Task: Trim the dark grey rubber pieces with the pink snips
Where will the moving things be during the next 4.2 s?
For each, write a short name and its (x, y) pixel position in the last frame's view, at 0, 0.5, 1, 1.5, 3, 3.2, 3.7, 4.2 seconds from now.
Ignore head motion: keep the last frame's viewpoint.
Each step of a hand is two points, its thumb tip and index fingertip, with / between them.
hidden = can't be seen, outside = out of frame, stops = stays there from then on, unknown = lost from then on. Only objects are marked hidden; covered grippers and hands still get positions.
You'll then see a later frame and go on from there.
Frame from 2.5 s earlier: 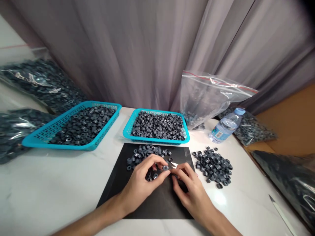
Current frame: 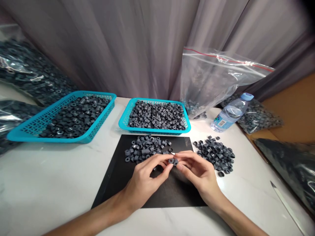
right hand: (180, 165)/(177, 157) (178, 166)/(177, 162) (177, 165)/(177, 162) (177, 164)/(174, 159) (179, 167)/(181, 168) (179, 167)/(181, 167) (180, 164)/(179, 159) (181, 165)/(180, 164)

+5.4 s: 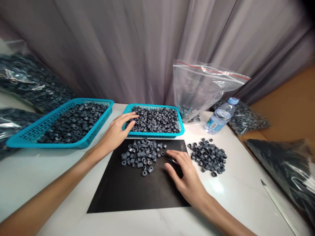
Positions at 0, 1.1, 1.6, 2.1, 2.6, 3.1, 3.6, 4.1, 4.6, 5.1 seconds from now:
few dark grey rubber pieces: hidden (168, 160) (163, 155) (162, 152) (165, 157) stops
left hand: (138, 120)/(140, 118) (165, 165)/(169, 159) (162, 158)/(162, 153) (160, 156)/(163, 149) (162, 161)/(167, 155) (163, 162)/(166, 155) (163, 160)/(169, 155) (163, 160)/(169, 154) (164, 161)/(168, 156) (164, 161)/(165, 156)
right hand: (168, 166)/(166, 154) (171, 164)/(168, 156) (166, 170)/(159, 162) (170, 167)/(164, 158) (175, 167)/(167, 163) (175, 165)/(173, 161) stops

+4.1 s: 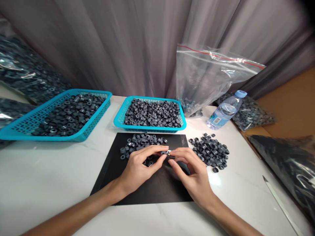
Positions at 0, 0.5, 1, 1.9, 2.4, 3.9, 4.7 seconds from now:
left hand: (163, 156)/(169, 149) (164, 157)/(168, 151) (164, 157)/(165, 152) (167, 160)/(168, 155) (164, 157)/(169, 152) (177, 150)/(181, 148) (170, 162)/(174, 158)
right hand: (173, 161)/(169, 156) (174, 161)/(171, 157) (175, 160)/(171, 156) (173, 161)/(172, 152) (180, 155)/(179, 147) (179, 154)/(176, 143) (177, 160)/(179, 161)

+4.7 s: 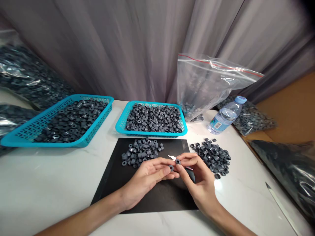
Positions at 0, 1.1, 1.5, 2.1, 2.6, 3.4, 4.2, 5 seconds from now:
small handful of dark grey rubber pieces: hidden hidden hidden hidden hidden hidden (165, 174) (157, 172)
left hand: (173, 169)/(177, 164) (168, 161)/(173, 155) (169, 161)/(173, 154) (167, 157)/(175, 158) (167, 134)/(168, 135) (168, 149)/(169, 149) (162, 168)/(167, 170) (170, 171)/(170, 171)
right hand: (179, 167)/(182, 168) (177, 163)/(173, 159) (177, 163)/(174, 160) (188, 155)/(184, 152) (183, 159)/(178, 158) (168, 178)/(161, 179) (174, 169)/(174, 159) (173, 172)/(172, 164)

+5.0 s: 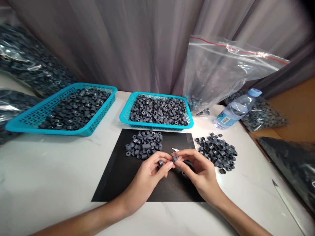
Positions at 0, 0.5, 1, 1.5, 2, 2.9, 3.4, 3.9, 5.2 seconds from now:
small handful of dark grey rubber pieces: (161, 163) (162, 163) (161, 161) (162, 161) (161, 162) (171, 160) (167, 164) (165, 167) (167, 169)
dark grey rubber piece: (184, 173) (184, 173) (184, 173) (184, 173) (184, 173) (184, 173) (183, 172) (182, 161) (180, 166)
left hand: (174, 163)/(174, 162) (172, 162)/(172, 164) (172, 160)/(171, 163) (171, 159)/(172, 163) (172, 161)/(171, 166) (170, 157)/(175, 157) (170, 156)/(176, 159) (167, 156)/(177, 159) (173, 161)/(179, 160)
right hand: (177, 163)/(176, 156) (178, 163)/(175, 161) (179, 162)/(176, 162) (180, 163)/(177, 162) (180, 162)/(175, 161) (188, 164)/(184, 157) (183, 175)/(181, 171) (187, 165)/(184, 161) (183, 169)/(182, 163)

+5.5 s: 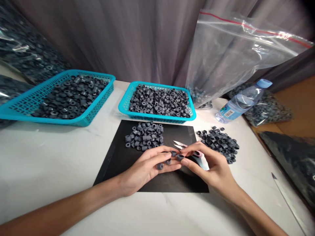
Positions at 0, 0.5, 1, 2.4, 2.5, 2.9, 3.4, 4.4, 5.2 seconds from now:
small handful of dark grey rubber pieces: (168, 161) (168, 160) (168, 161) (167, 165) (167, 164) (164, 166) (172, 161) (172, 163) (172, 164)
left hand: (173, 153)/(180, 153) (170, 151)/(180, 152) (171, 156)/(180, 154) (170, 149)/(181, 155) (170, 149)/(180, 154) (171, 150)/(179, 154) (174, 152)/(182, 157) (177, 157)/(184, 157) (171, 149)/(183, 160)
right hand: (184, 161)/(182, 155) (183, 161)/(180, 155) (183, 161)/(180, 158) (174, 170)/(171, 166) (173, 169)/(170, 168) (171, 168)/(169, 167) (216, 138)/(214, 140) (184, 161)/(179, 158) (183, 164)/(178, 161)

